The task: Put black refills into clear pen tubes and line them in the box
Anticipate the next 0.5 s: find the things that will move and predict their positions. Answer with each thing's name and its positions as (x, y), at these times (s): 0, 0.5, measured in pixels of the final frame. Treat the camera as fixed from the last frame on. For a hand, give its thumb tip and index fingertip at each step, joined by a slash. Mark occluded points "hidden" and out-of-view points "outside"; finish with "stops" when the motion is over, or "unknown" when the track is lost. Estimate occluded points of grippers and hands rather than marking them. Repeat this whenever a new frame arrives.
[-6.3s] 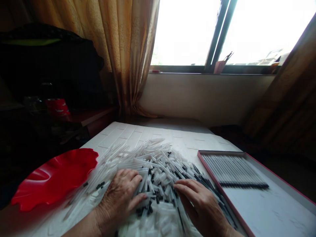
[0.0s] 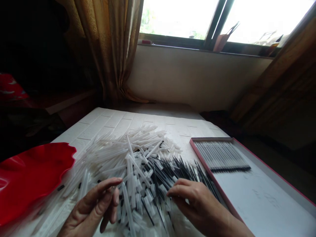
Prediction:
right hand: (174, 195)/(167, 201) outside/(120, 233)

